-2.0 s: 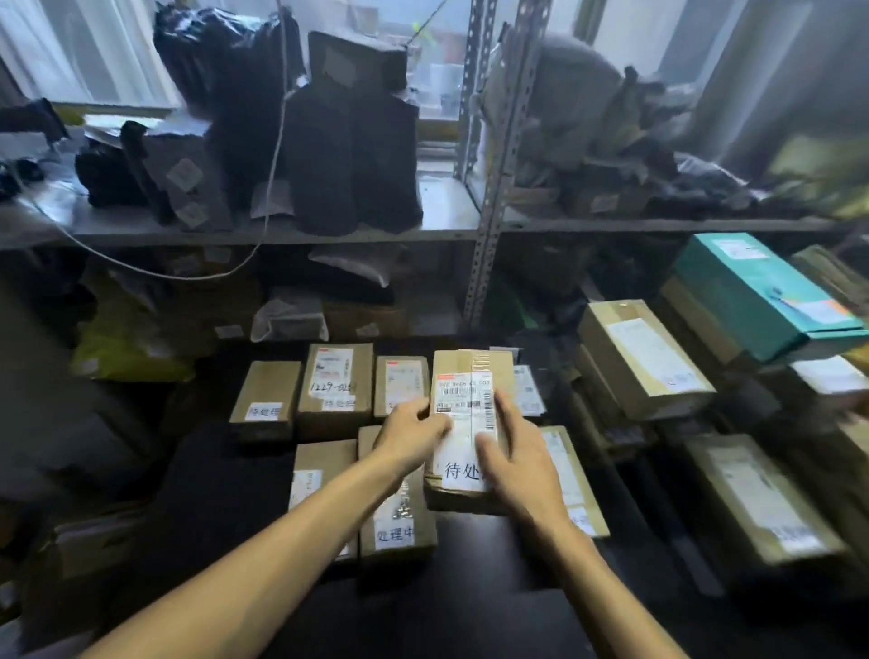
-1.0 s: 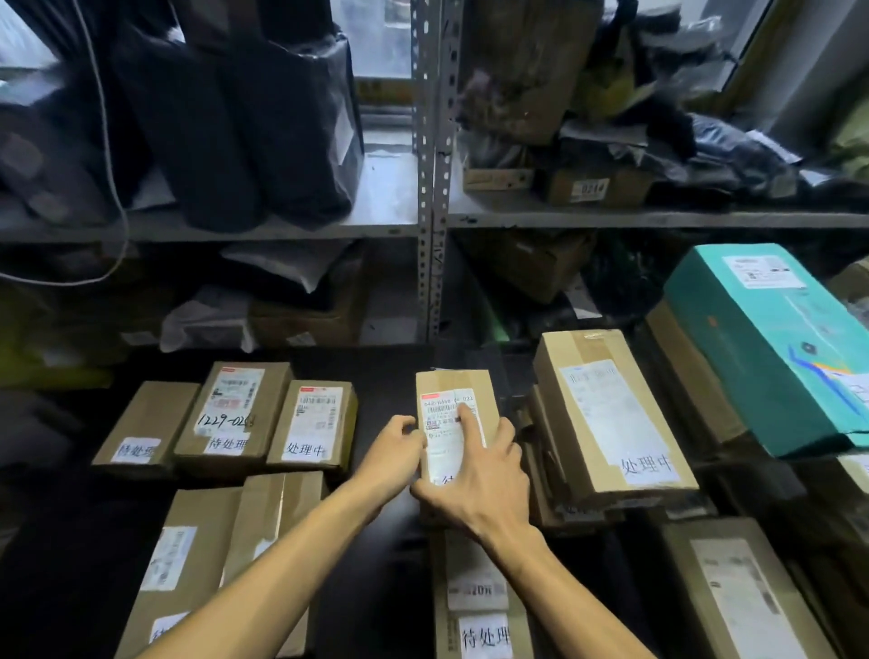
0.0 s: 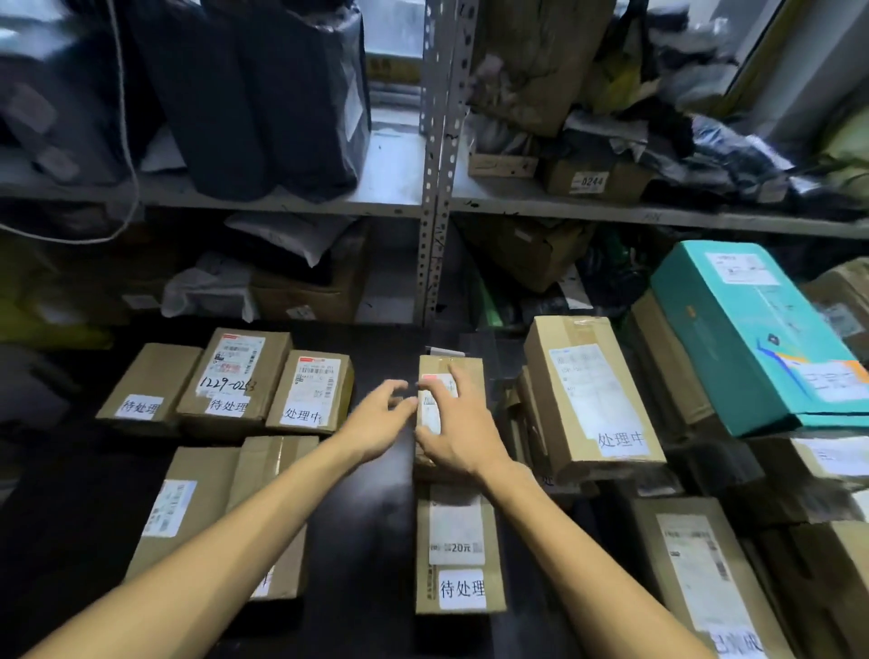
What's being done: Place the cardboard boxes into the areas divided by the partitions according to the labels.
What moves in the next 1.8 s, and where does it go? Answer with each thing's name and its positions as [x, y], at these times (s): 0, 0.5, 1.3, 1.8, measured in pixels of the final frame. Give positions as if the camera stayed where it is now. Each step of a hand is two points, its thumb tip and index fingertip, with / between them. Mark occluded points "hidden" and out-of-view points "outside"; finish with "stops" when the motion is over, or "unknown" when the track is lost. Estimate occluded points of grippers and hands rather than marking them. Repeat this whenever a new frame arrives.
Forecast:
left hand: [413, 397]/[407, 378] [203, 476]/[229, 458] outside [62, 409]/[81, 397]
right hand: [416, 423]/[418, 382] [270, 441]/[274, 444] [15, 458]/[36, 455] [101, 391]/[107, 387]

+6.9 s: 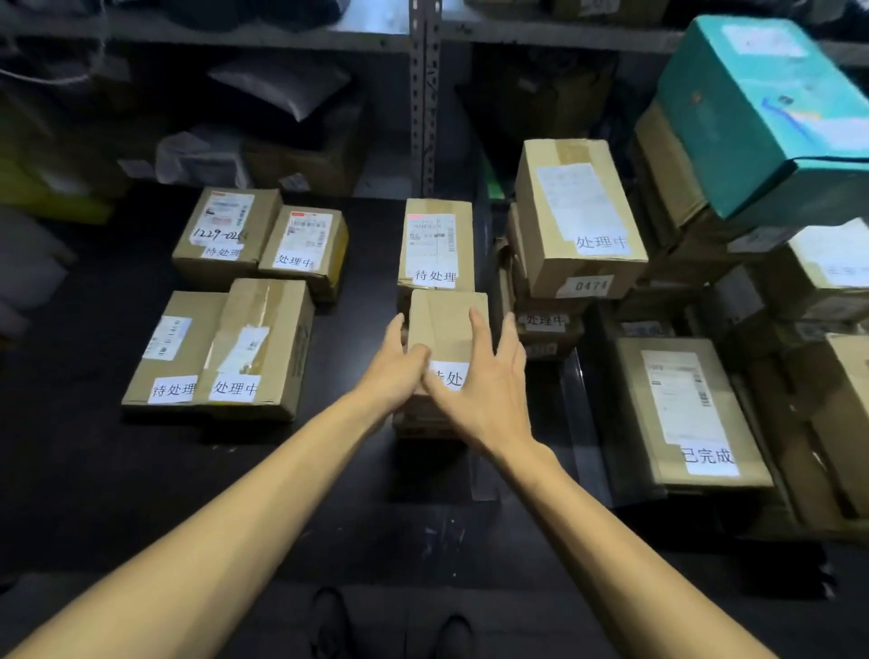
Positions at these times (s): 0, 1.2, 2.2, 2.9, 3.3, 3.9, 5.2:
cardboard box with handwritten 1229 number: [227, 234] [227, 234] [229, 233] [188, 193] [201, 223] [348, 244] [444, 228]
left hand: [421, 341]/[399, 310] [88, 171]/[116, 172] [221, 235]/[206, 224] [159, 160]/[161, 158] [152, 177]/[157, 167] [303, 189]/[287, 173] [421, 183]/[396, 180]
right hand: [426, 366]/[476, 309] [134, 136]/[157, 166] [236, 211]/[262, 206] [192, 177]/[227, 148] [195, 210]/[248, 167] [357, 222]/[405, 173] [451, 203]/[487, 168]

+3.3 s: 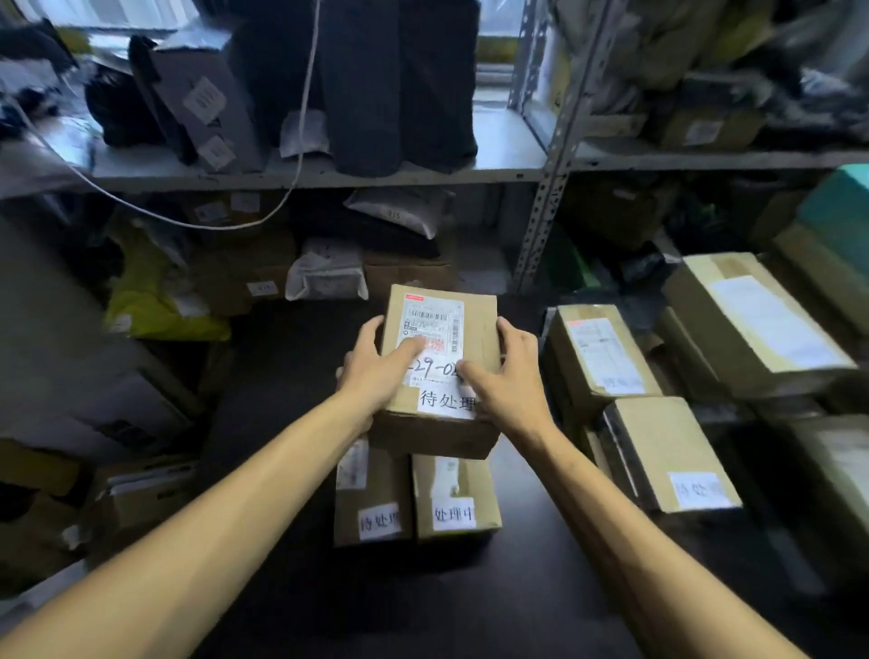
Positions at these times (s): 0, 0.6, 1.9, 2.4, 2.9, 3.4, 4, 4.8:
cardboard box with handwritten 1229 number: [437, 364] [608, 381] [600, 332] [610, 330] [616, 328] stops
flat cardboard box with barcode sticker and 待处理 tag: [372, 496] [372, 496] [372, 496] [372, 496] [372, 496] [372, 496] [375, 471] [349, 432]
left hand: [425, 336]/[389, 316] [606, 348]/[555, 325] [602, 302]/[564, 296] [601, 312]/[564, 299] [539, 330]/[552, 326] [342, 383]/[368, 377] [353, 465]/[356, 445] [310, 441]/[333, 416]
right hand: [461, 362]/[491, 314] [677, 379]/[696, 328] [644, 321]/[660, 285] [653, 321]/[648, 288] [616, 306]/[597, 309] [414, 356]/[399, 360] [357, 477]/[377, 444] [372, 417]/[372, 408]

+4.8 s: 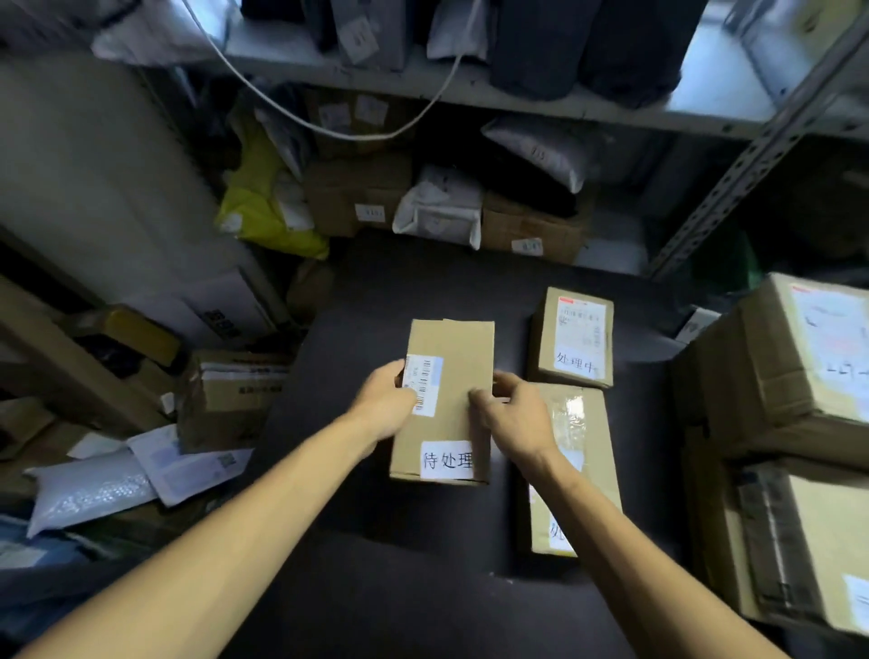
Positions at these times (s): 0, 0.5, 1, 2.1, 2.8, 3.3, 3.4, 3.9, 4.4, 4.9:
flat cardboard box with barcode sticker and 待处理 tag: [445, 401] [580, 377] outside outside outside stops
small cardboard box with shipping label and 处理中 tag: [574, 338] [574, 338] [574, 338] [574, 338] [574, 338] [574, 338] [576, 337] [565, 345] [597, 313] [798, 394]
left hand: [404, 399]/[432, 379] [525, 352]/[536, 310] [849, 443]/[829, 397] [859, 323]/[792, 291] outside/[851, 293] [563, 298]/[573, 301] [547, 312]/[549, 310] [570, 336]/[537, 329] [600, 304]/[563, 295] [825, 379]/[704, 351]
right hand: [476, 392]/[474, 380] [654, 369]/[627, 355] outside outside outside [630, 300]/[622, 291] [609, 317]/[617, 306] [589, 335]/[588, 344] [627, 306]/[623, 310] outside/[831, 394]

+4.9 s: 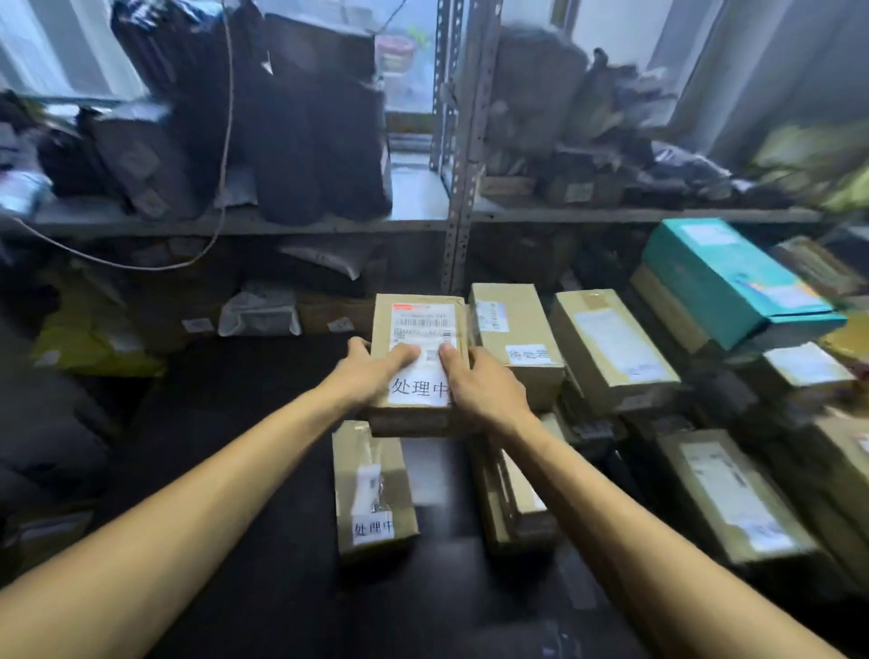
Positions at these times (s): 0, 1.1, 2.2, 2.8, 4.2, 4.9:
small cardboard box with shipping label and 处理中 tag: [420, 360] [618, 298] [622, 298] [631, 299] stops
long taped cardboard box with torn sticker and 处理中 tag: [372, 489] [372, 489] [372, 489] [372, 489] [362, 460] [453, 518]
left hand: [419, 346]/[380, 352] [624, 283]/[614, 305] [597, 261]/[565, 264] [329, 333]/[348, 345] [360, 436]/[337, 430] [460, 470]/[424, 454]
right hand: [444, 338]/[457, 359] [661, 275]/[663, 292] [619, 262]/[614, 254] [392, 321]/[383, 319] [367, 433]/[402, 438] [465, 464]/[493, 455]

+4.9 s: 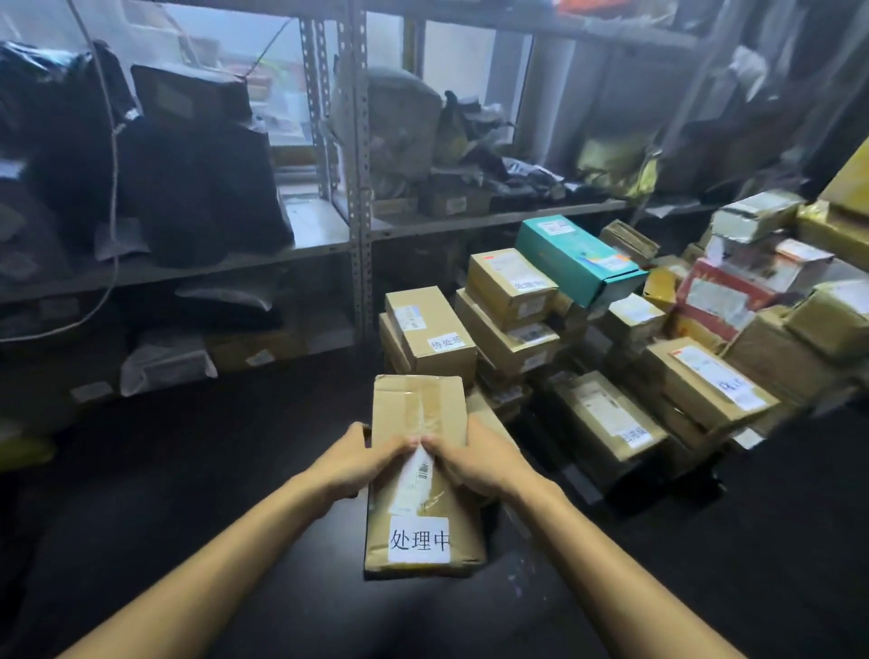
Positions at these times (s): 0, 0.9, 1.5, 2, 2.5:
long taped cardboard box with torn sticker and 处理中 tag: [421, 473] [486, 321] [520, 254] [522, 253] [527, 254]
left hand: [419, 435]/[383, 438] [487, 288]/[460, 309] [503, 226]/[478, 253] [496, 232]/[475, 258] [501, 234]/[474, 253]
right hand: [420, 431]/[438, 423] [492, 290]/[496, 302] [526, 223]/[529, 242] [523, 222]/[534, 235] [532, 223]/[537, 234]

